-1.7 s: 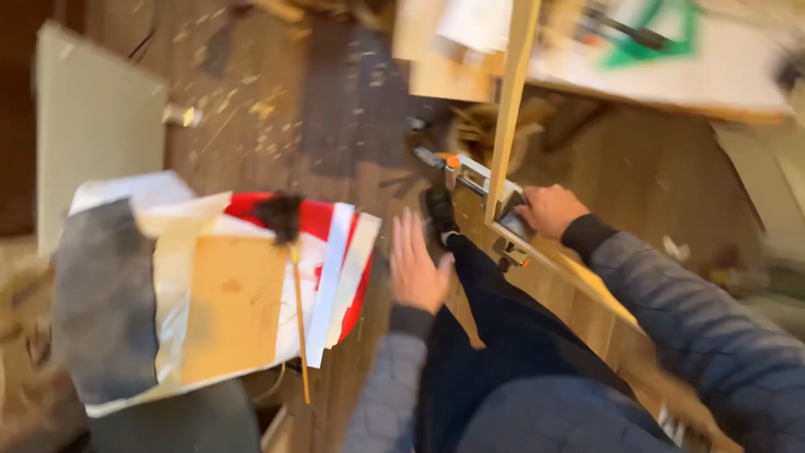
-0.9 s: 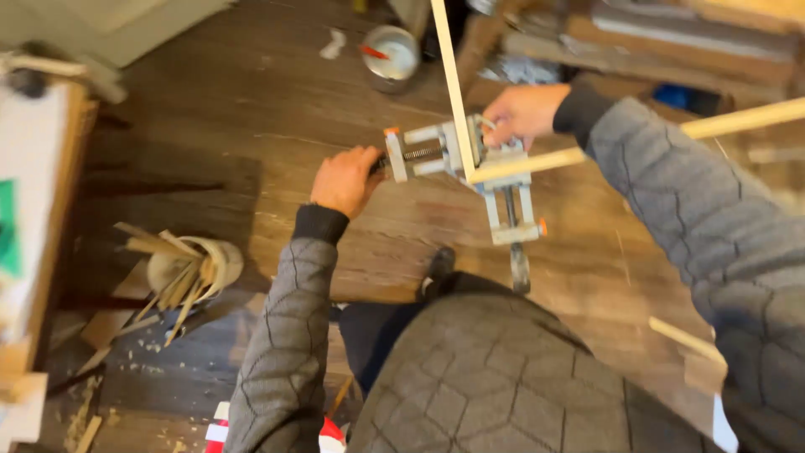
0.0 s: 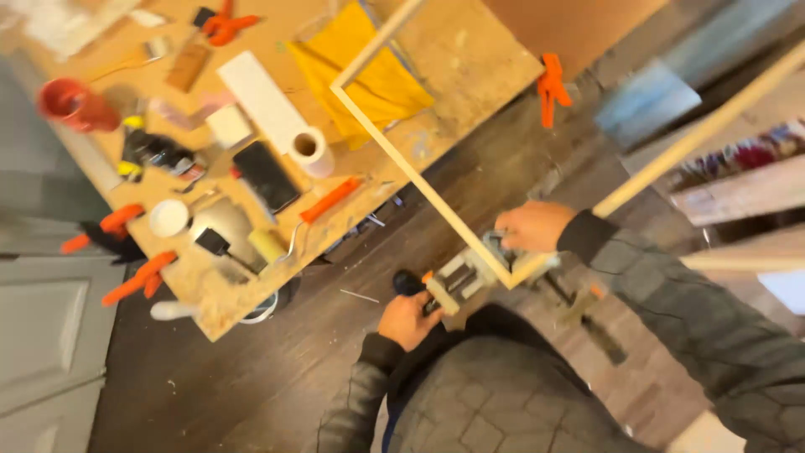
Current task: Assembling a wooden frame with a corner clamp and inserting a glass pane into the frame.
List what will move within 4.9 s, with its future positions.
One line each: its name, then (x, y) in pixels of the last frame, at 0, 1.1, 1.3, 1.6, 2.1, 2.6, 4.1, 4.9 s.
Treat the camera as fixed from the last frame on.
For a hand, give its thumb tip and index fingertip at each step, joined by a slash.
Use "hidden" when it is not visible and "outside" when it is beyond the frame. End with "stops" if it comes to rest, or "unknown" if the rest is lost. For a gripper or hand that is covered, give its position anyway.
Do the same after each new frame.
large light wooden frame: (553, 113) outside outside outside outside outside stops
gray metal corner clamp: (509, 267) (629, 28) (614, 23) (609, 33) (605, 33) (615, 23) (593, 23) (606, 6)
left hand: (444, 313)/(436, 301) (630, 73)/(610, 86) (613, 67)/(595, 81) (608, 86)/(585, 91) (601, 89)/(590, 84) (625, 85)/(615, 86) (553, 103)/(581, 105) (575, 73)/(567, 92)
right hand: (507, 247)/(505, 235) (708, 26)/(706, 26) (683, 19)/(689, 23) (679, 37)/(686, 36) (679, 24)/(690, 27) (683, 12)/(692, 5) (698, 3)/(692, 18) outside

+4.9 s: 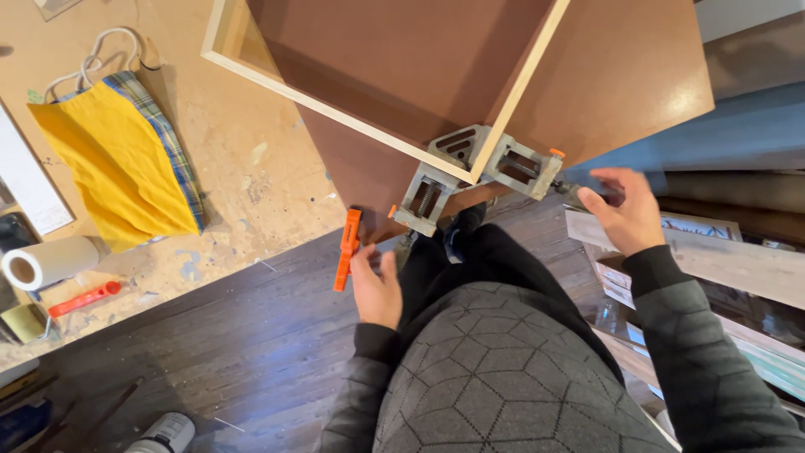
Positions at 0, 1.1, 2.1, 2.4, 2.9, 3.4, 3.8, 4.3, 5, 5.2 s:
large light wooden frame: (390, 57) (431, 9) outside outside outside outside outside outside outside outside
gray metal corner clamp: (468, 170) (469, 187) (477, 163) (448, 193) (229, 225) (246, 194) (207, 168) (168, 148) (141, 156) (141, 156)
left hand: (383, 251)/(383, 256) (460, 193)/(415, 162) (453, 190)/(414, 174) (427, 221)/(386, 203) (242, 269)/(231, 285) (237, 232)/(201, 237) (205, 202)/(150, 204) (172, 188)/(118, 209) (313, 278)/(313, 283) (340, 330)/(346, 332)
right hand: (584, 194)/(590, 179) (450, 186)/(450, 129) outside (786, 22)/(786, 67) (554, 67)/(559, 95) (441, 165)/(431, 177) (450, 168)/(436, 193) (454, 172)/(443, 194) (408, 234)/(425, 261) (381, 284)/(407, 287)

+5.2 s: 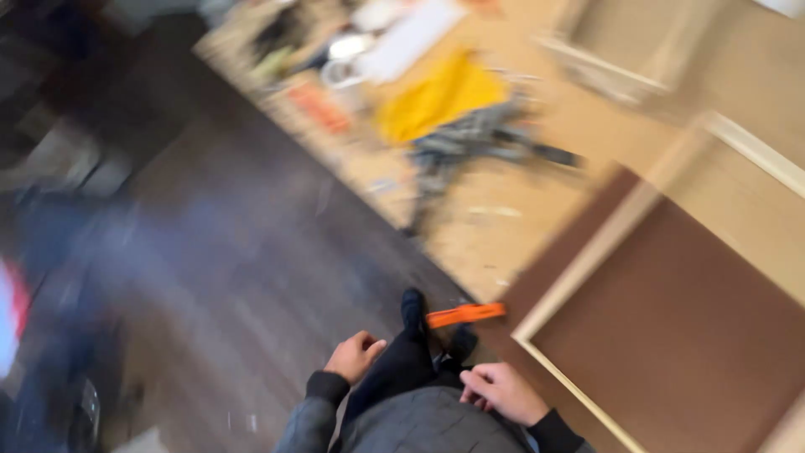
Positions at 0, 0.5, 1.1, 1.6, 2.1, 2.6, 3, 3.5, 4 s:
left hand: (383, 341)/(374, 343) outside (216, 438)/(224, 438) (171, 427)/(178, 430) outside outside outside outside outside
right hand: (467, 374)/(470, 395) (374, 323)/(380, 321) (132, 348)/(141, 340) outside outside outside outside outside outside

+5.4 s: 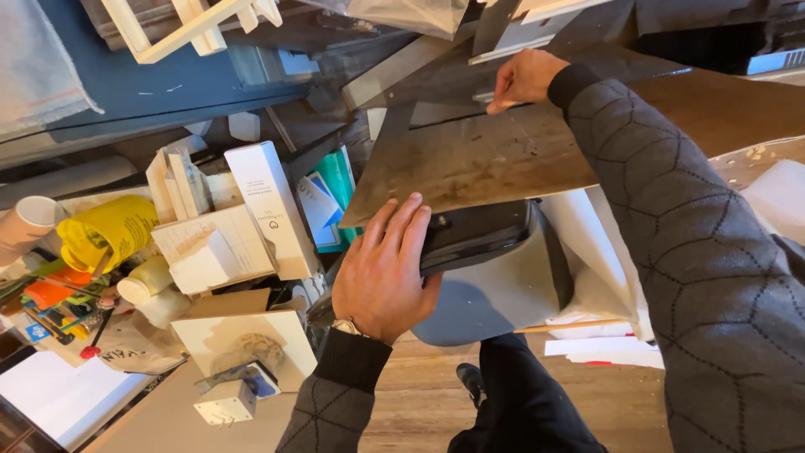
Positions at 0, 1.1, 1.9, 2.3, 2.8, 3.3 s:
clear glass pane: (528, 86) (536, 105) (541, 108) (504, 91) (482, 67) (484, 72)
left hand: (434, 268)/(425, 207) (433, 269)/(424, 206) (455, 265)/(429, 199) (414, 142)/(393, 130) (394, 112)/(390, 111) (401, 115)/(398, 117)
right hand: (491, 111)/(505, 99) (432, 180)/(420, 173) (527, 156)/(525, 141) (521, 126)/(527, 114) (515, 78)/(525, 64) (515, 89)/(525, 76)

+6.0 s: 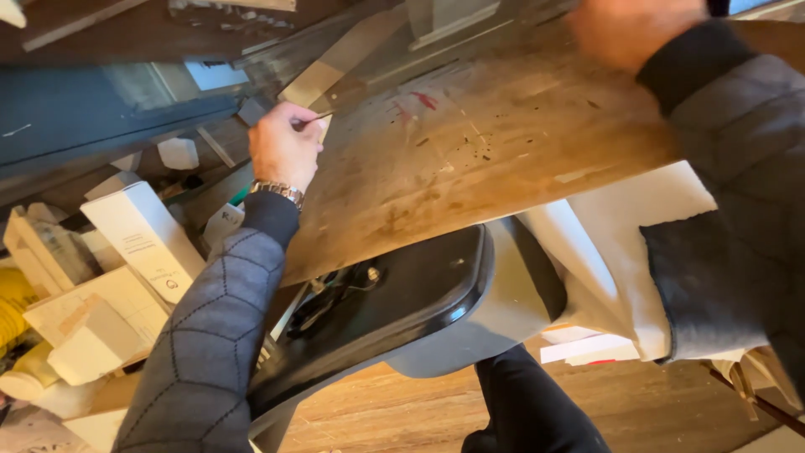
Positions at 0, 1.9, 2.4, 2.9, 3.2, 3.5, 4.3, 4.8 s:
clear glass pane: (428, 44) outside outside outside outside outside outside outside
left hand: (319, 119)/(314, 119) outside outside outside outside outside outside outside

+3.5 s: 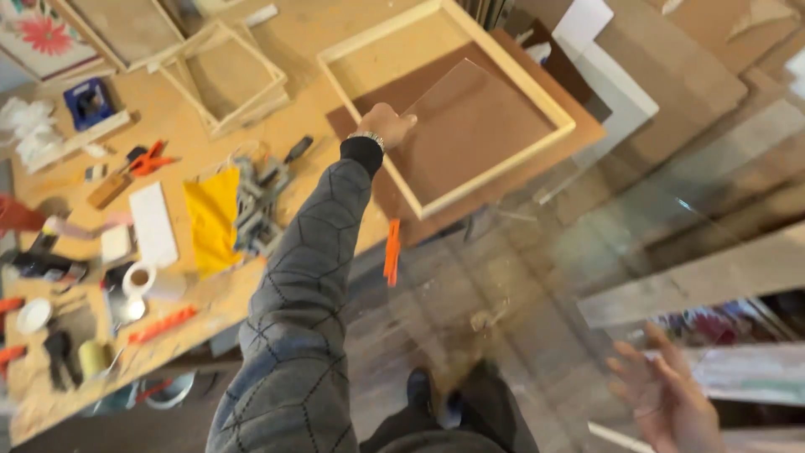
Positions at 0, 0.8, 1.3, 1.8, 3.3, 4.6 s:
clear glass pane: (528, 252) (479, 98) (467, 78) (459, 69) (465, 62) (459, 60)
left hand: (413, 119)/(393, 127) (402, 28)/(386, 41) (403, 26)/(390, 35) unknown
right hand: (664, 365)/(649, 329) (540, 140)/(525, 139) (520, 109)/(507, 113) (509, 109)/(499, 103) (514, 86)/(503, 79) (509, 90)/(499, 77)

